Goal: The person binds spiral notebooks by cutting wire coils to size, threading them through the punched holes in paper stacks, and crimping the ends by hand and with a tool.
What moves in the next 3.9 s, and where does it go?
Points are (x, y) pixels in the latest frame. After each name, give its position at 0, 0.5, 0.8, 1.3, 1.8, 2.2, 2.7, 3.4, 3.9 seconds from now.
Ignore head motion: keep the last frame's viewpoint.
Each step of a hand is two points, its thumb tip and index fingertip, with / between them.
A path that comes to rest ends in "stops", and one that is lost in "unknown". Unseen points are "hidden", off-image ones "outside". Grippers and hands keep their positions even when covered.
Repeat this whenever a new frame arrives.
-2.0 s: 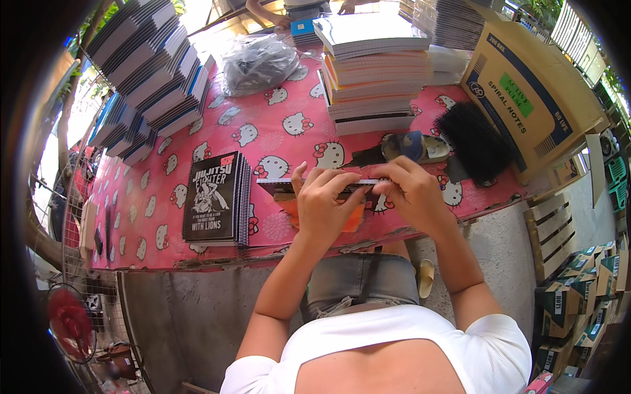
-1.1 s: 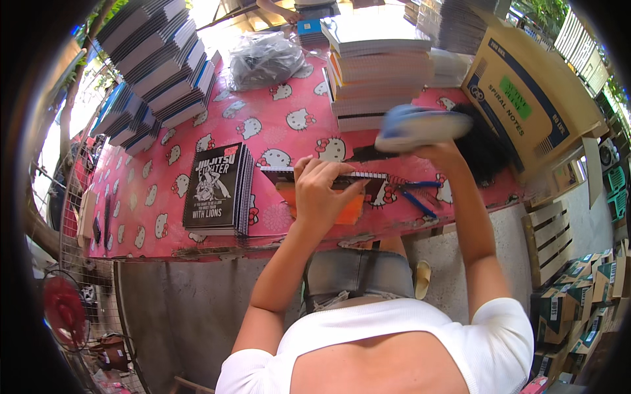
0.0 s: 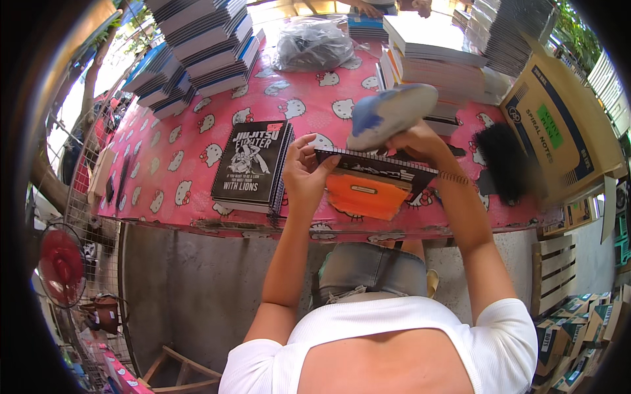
black Jiujitsu Fighter notebook: (373, 168) (374, 151) (357, 171) (358, 165) (211, 119) (256, 158) (257, 151) (251, 159) (251, 159)
blue camouflage slipper: (392, 115) (413, 138) (426, 153) stops
blue-handled cutting pliers: hidden hidden (451, 199) (410, 241) (446, 191) (453, 199) stops
black spiral wire coil: (389, 161) (389, 136) (400, 173) (397, 179) (220, 110) (283, 160) (283, 167) stops
left hand: (339, 155)/(318, 133) (336, 119)/(322, 111) (398, 210)/(391, 206) (379, 205)/(384, 202) (115, 121)/(129, 131) (281, 141)/(273, 121) (200, 184)/(204, 174) (201, 195)/(208, 190) (305, 113)/(318, 102)
right hand: (383, 141)/(368, 119) (433, 174)/(439, 152) (441, 211)/(450, 192) (411, 231)/(400, 221) (444, 200)/(457, 183) (406, 140)/(411, 120) (308, 124)/(284, 102) (302, 103)/(286, 77) (418, 64)/(411, 54)

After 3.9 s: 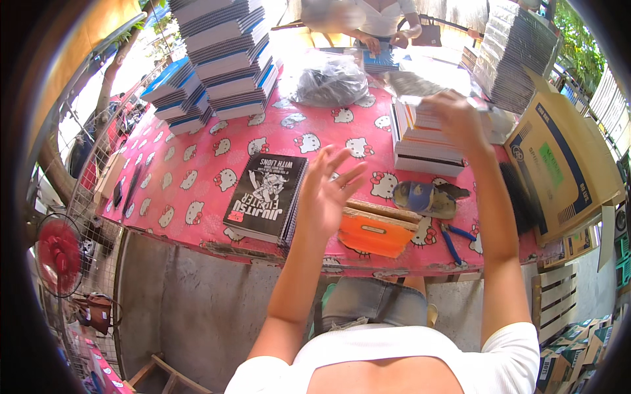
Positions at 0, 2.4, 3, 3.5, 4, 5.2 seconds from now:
black Jiujitsu Fighter notebook: (419, 87) (369, 206) (361, 205) (363, 212) (365, 211) (383, 216)
blue camouflage slipper: (425, 199) (425, 199) (425, 199) (425, 199) (425, 199) (482, 187)
black spiral wire coil: hidden (448, 219) (429, 214) (426, 218) (424, 219) (415, 221)
left hand: (324, 157)/(336, 146) (421, 222)/(421, 193) (421, 218)/(418, 208) (418, 223)/(414, 213) (415, 223)/(412, 202) (413, 226)/(403, 214)
right hand: (429, 112)/(423, 102) (457, 220)/(460, 207) (438, 223)/(437, 216) (432, 221)/(436, 214) (424, 222)/(431, 211) (446, 199)/(452, 185)

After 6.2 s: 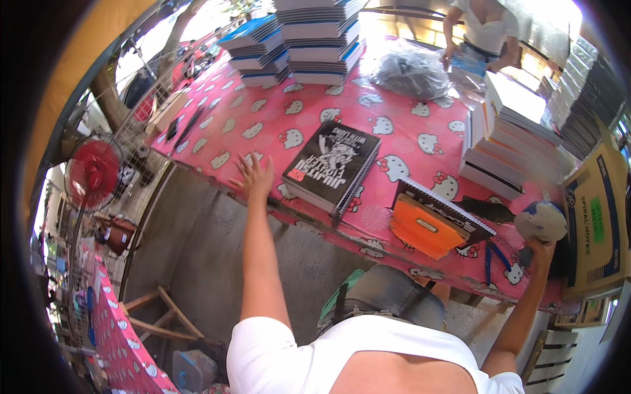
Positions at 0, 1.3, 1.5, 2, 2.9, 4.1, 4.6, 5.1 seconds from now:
black Jiujitsu Fighter notebook: (446, 212) (446, 214) (441, 211) (443, 215) (441, 211) (423, 198) (337, 161) (337, 161)
blue camouflage slipper: (540, 222) (474, 199) (480, 205) (453, 185) (475, 209) stops
blue-handled cutting pliers: (494, 258) (494, 258) (494, 258) (494, 258) hidden (463, 263) (501, 260) (501, 260)
black spiral wire coil: (458, 207) (467, 219) (464, 221) (465, 221) (447, 203) (438, 192) (374, 174) (374, 174)
left hand: (272, 160)/(249, 151) (454, 228)/(458, 193) (450, 219)/(447, 204) (430, 209)/(420, 188) (408, 183)/(401, 172) (416, 204)/(395, 216) (272, 161)/(266, 167) (363, 157)/(354, 136)
right hand: (529, 237)/(535, 220) (485, 219)/(487, 195) (481, 221)/(482, 195) (465, 207)/(458, 180) (476, 232)/(484, 212) (460, 268)/(462, 250) (508, 194)/(520, 183) (516, 117)/(509, 107)

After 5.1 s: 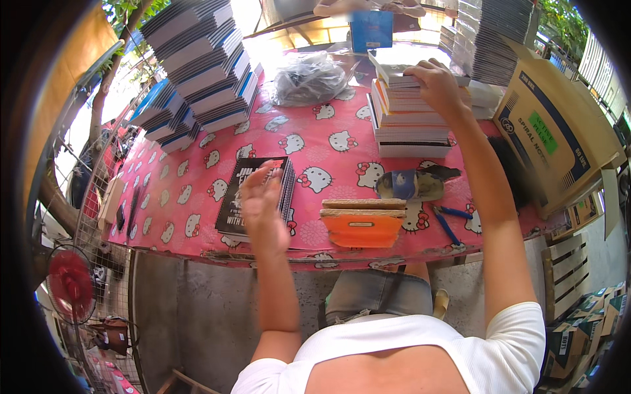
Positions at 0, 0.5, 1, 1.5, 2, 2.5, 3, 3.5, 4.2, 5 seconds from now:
black Jiujitsu Fighter notebook: (409, 64) (375, 144) (384, 192) (362, 206) (360, 202) (353, 202) (358, 201) stops
left hand: (273, 184)/(261, 168) (340, 150)/(343, 145) (339, 194)/(332, 176) (342, 213)/(293, 191) (411, 211)/(415, 183) (417, 211)/(415, 204) (421, 209)/(415, 203) (420, 206)/(411, 201) (421, 208)/(413, 204) (406, 203)/(400, 193)
right hand: (418, 78)/(408, 72) (385, 195)/(371, 186) (407, 214)/(412, 198) (412, 223)/(425, 195) (476, 172)/(478, 168) (435, 198)/(434, 185) (436, 198)/(436, 191) (427, 211)/(424, 202) (426, 205)/(425, 199) (431, 202)/(432, 185)

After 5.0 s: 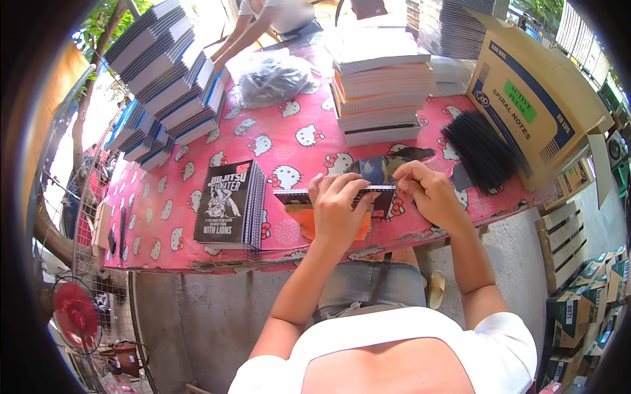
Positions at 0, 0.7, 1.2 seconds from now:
black spiral wire coil: (399, 186) (413, 193) (390, 195)
right hand: (400, 188)/(399, 170) (392, 191)/(392, 184) (378, 202)/(384, 185)

